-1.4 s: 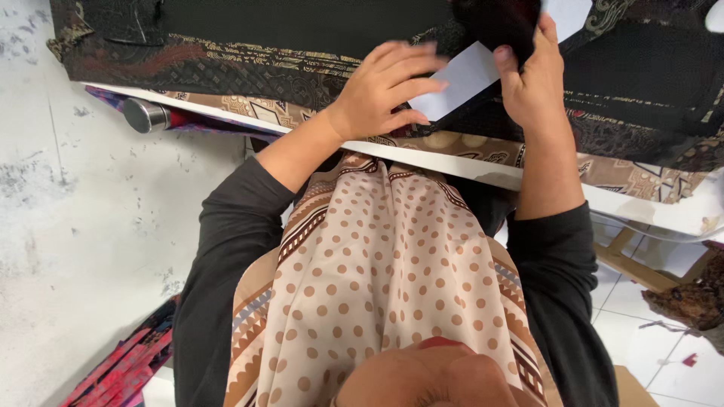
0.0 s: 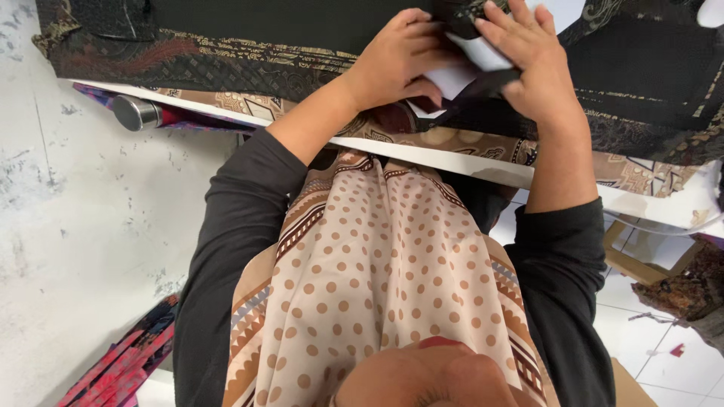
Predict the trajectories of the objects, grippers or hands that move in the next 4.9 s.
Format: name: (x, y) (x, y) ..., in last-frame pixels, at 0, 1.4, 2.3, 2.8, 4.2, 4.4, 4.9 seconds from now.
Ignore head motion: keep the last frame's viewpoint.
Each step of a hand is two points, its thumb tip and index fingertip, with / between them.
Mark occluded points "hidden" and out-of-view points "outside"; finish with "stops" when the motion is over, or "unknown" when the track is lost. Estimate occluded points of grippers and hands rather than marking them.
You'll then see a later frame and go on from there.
stack of dark batik collar pieces with white interfacing: (486, 43) (502, 43) (483, 63) (510, 49) (486, 44) (499, 49) (487, 39)
left hand: (437, 100)/(457, 58) (435, 106)/(459, 73) (441, 71)/(449, 44) (426, 110)/(444, 73) (428, 98)/(430, 68) (458, 84)/(449, 44) (430, 100)/(443, 67)
right hand: (506, 75)/(480, 23) (491, 55)/(495, 20) (493, 76)/(500, 22) (514, 54)/(512, 39) (506, 48)/(498, 14) (502, 59)/(495, 22) (503, 46)/(493, 13)

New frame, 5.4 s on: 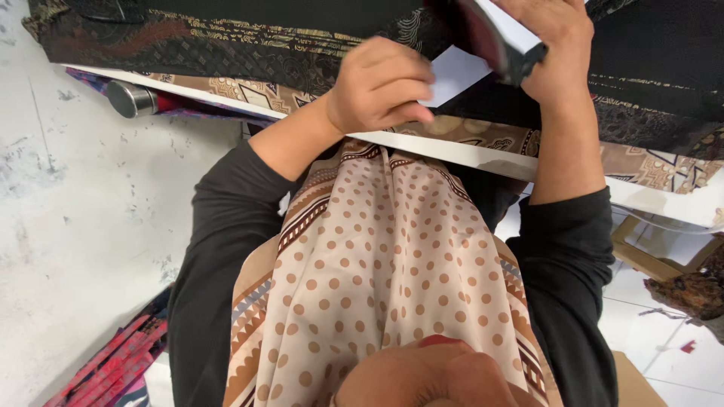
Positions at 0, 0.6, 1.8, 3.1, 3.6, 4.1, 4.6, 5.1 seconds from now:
stack of dark batik collar pieces with white interfacing: (506, 29) (500, 45) (486, 41) (488, 37) (489, 46) (485, 39) (488, 42) (491, 42)
left hand: (432, 125)/(428, 94) (449, 76)/(434, 33) (427, 88)/(436, 51) (422, 94)/(425, 74) (417, 134)/(416, 119) (414, 66)/(416, 41) (443, 67)/(435, 29) (417, 107)/(416, 7)
right hand: (500, 35)/(495, 7) (503, 38)/(493, 5) (508, 46)/(494, 7) (499, 35)/(490, 1) (490, 43)/(486, 13) (503, 41)/(486, 12) (495, 46)/(487, 13) (503, 52)/(492, 8)

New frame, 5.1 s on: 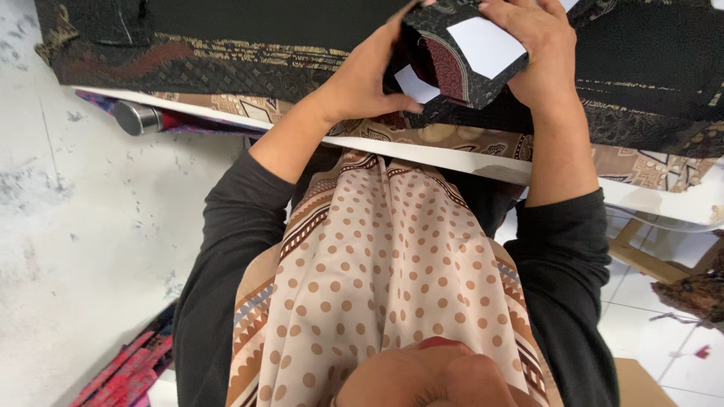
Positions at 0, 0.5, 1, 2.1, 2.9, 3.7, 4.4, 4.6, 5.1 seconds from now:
stack of dark batik collar pieces with white interfacing: (489, 45) (473, 58) (496, 52) (493, 51) (486, 50) (496, 55) (494, 52) (492, 55) (503, 45)
left hand: (417, 109)/(414, 11) (442, 57)/(440, 35) (419, 95)/(409, 48) (426, 57)/(427, 2) (399, 48)/(407, 45) (430, 56)/outside (408, 70)/(409, 65) (421, 61)/(429, 45) (410, 93)/(398, 69)
right hand: (500, 55)/(489, 12) (483, 64)/(482, 13) (491, 50)/(492, 12) (487, 49)/(487, 12) (490, 41)/(481, 19) (482, 44)/(481, 19) (492, 42)/(485, 17) (490, 44)/(482, 20) (483, 45)/(485, 20)

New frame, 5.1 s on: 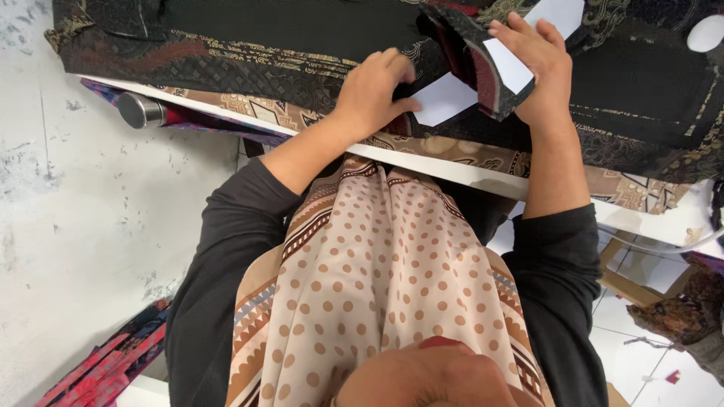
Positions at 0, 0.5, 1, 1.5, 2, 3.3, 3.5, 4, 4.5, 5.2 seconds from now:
stack of dark batik collar pieces with white interfacing: (509, 63) (503, 66) (507, 66) (501, 74) (509, 69) (503, 74) (504, 75) (527, 55) (486, 80) (523, 61)
left hand: (420, 99)/(412, 75) (418, 107)/(404, 94) (432, 93)/(424, 75) (437, 74)/(444, 44) (430, 106)/(417, 77) (450, 43)/(463, 34) (440, 60)/(443, 15) (415, 101)/(400, 92) (436, 58)/(439, 14) (433, 95)/(422, 89)
right hand: (491, 62)/(495, 39) (499, 59)/(494, 39) (501, 58)/(494, 36) (498, 60)/(492, 41) (496, 56)/(497, 33) (489, 79)/(495, 40) (498, 63)/(499, 33) (531, 29)/(532, 12) (478, 82)/(486, 39) (513, 49)/(511, 30)

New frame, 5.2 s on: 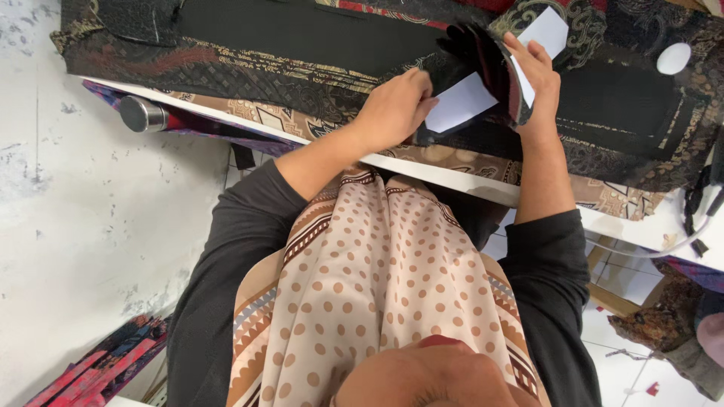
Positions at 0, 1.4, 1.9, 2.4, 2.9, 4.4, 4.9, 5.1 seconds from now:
stack of dark batik collar pieces with white interfacing: (515, 75) (490, 109) outside outside outside stops
stack of dark batik collar pieces with white interfacing: (473, 97) (473, 97) (473, 97) (473, 97) (473, 97) (478, 59) (498, 57) (488, 58)
left hand: (433, 105)/(422, 99) (413, 103)/(428, 69) (252, 16)/outside (269, 28)/outside (284, 30)/outside (420, 106)/(432, 59) (422, 113)/(452, 67) (450, 89)/(460, 37)
right hand: (505, 65)/(503, 47) (550, 133)/(608, 85) (474, 52)/(477, 34) outside (156, 116)/(139, 97) (435, 120)/(450, 55) (497, 54)/(499, 42) (475, 101)/(483, 50)

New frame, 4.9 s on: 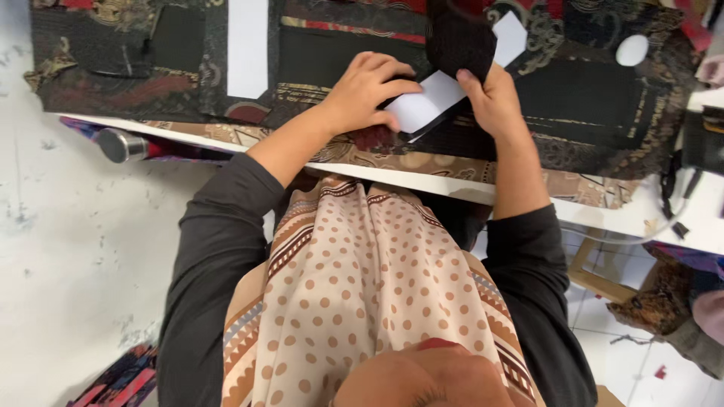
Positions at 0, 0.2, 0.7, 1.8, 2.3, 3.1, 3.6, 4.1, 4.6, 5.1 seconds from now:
stack of dark batik collar pieces with white interfacing: (458, 77) (450, 79) (459, 75) (446, 81) (443, 77) (443, 80) (445, 80) (441, 83) (440, 80) (448, 75)
left hand: (395, 132)/(418, 88) (418, 108)/(421, 59) (402, 127)/(421, 81) (399, 131)/(406, 85) (409, 89)/(404, 52) (403, 113)/(404, 70) (421, 69)/(406, 59) (373, 135)/(373, 107) (386, 102)/(380, 88) (384, 107)/(371, 78)
right hand: (458, 71)/(459, 60) (443, 118)/(444, 70) (458, 69)/(457, 63) (451, 76)/(457, 73) (445, 89)/(443, 70) (444, 80)/(448, 73) (444, 73)/(451, 65) (444, 73)/(451, 66) (441, 79)/(443, 64) (444, 68)/(455, 58)

